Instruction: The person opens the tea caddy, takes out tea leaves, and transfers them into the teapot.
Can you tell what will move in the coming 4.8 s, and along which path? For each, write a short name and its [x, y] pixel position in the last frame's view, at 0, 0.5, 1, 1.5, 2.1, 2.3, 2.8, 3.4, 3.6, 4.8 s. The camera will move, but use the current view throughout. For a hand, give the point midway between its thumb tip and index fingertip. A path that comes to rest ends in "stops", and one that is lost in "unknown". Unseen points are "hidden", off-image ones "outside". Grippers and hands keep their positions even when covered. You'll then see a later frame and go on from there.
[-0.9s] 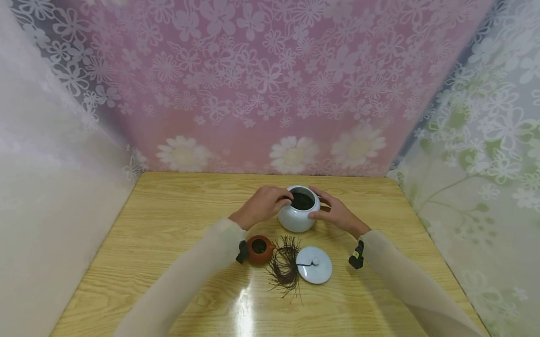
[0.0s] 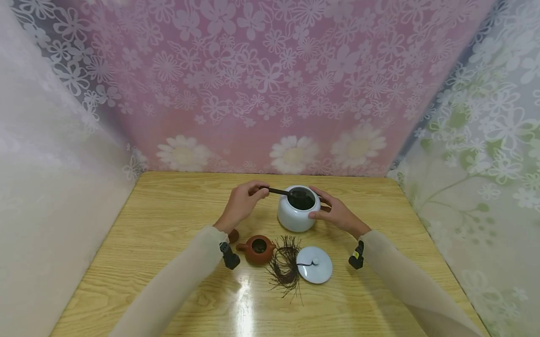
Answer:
dark tea scoop: [281, 192] [275, 191] [263, 197] [246, 204] [238, 225] [236, 229] [238, 232] [243, 233] [242, 231] [221, 210]
left hand: [276, 188] [266, 187] [253, 191] [236, 200] [227, 215] [226, 219] [231, 224] [239, 231] [236, 227] [211, 210]

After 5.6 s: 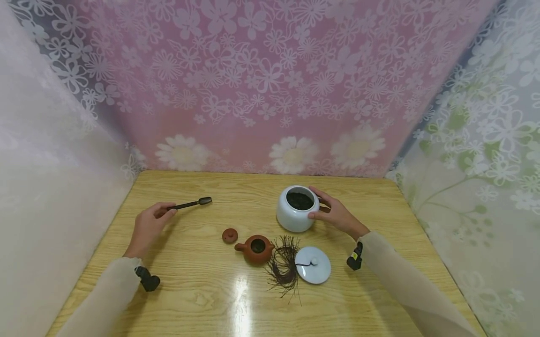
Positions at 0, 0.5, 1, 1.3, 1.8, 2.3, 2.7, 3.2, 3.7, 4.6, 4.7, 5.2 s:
small brown clay teapot lid: [229, 235] [229, 235] [229, 235] [229, 235] [229, 235] [229, 235] [232, 235] [232, 235] [240, 229] [258, 245] stops
left hand: [183, 207] [179, 213] [179, 218] [178, 216] [202, 212] [234, 223] [240, 233] [240, 235] [249, 228] [268, 242] stops

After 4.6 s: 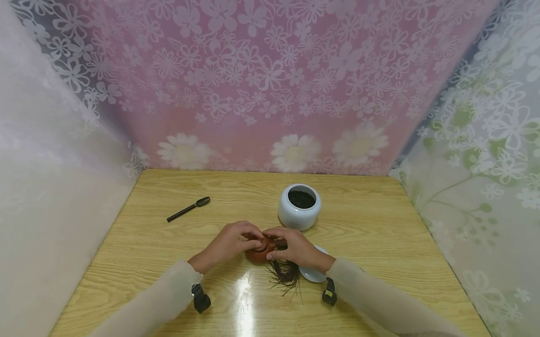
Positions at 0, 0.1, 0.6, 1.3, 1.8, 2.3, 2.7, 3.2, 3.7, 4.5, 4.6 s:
small brown clay teapot lid: [259, 243] [259, 243] [259, 243] [247, 244] stops
brown clay teapot: [259, 251] [259, 251] [259, 251] [246, 251] stops
white caddy lid with brown tassel: [315, 269] [315, 269] [315, 269] [315, 269] [315, 269] [315, 269] [315, 269] [315, 269] [316, 263] [314, 254] [311, 247]
left hand: [269, 241] [269, 241] [270, 243] [257, 238] [264, 235] [299, 238] [314, 246] [323, 257] [323, 261] [321, 251] [318, 245]
right hand: [269, 243] [269, 244] [268, 245] [256, 245] [277, 216] [303, 186] [309, 188] [311, 194] stops

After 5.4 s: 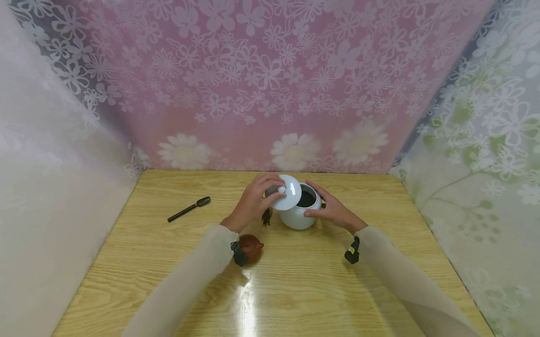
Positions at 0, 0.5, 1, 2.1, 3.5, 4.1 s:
white caddy lid with brown tassel: [284, 192] [293, 185] [300, 187] [304, 194] stops
left hand: [291, 192] [300, 185] [308, 186] [313, 191] stops

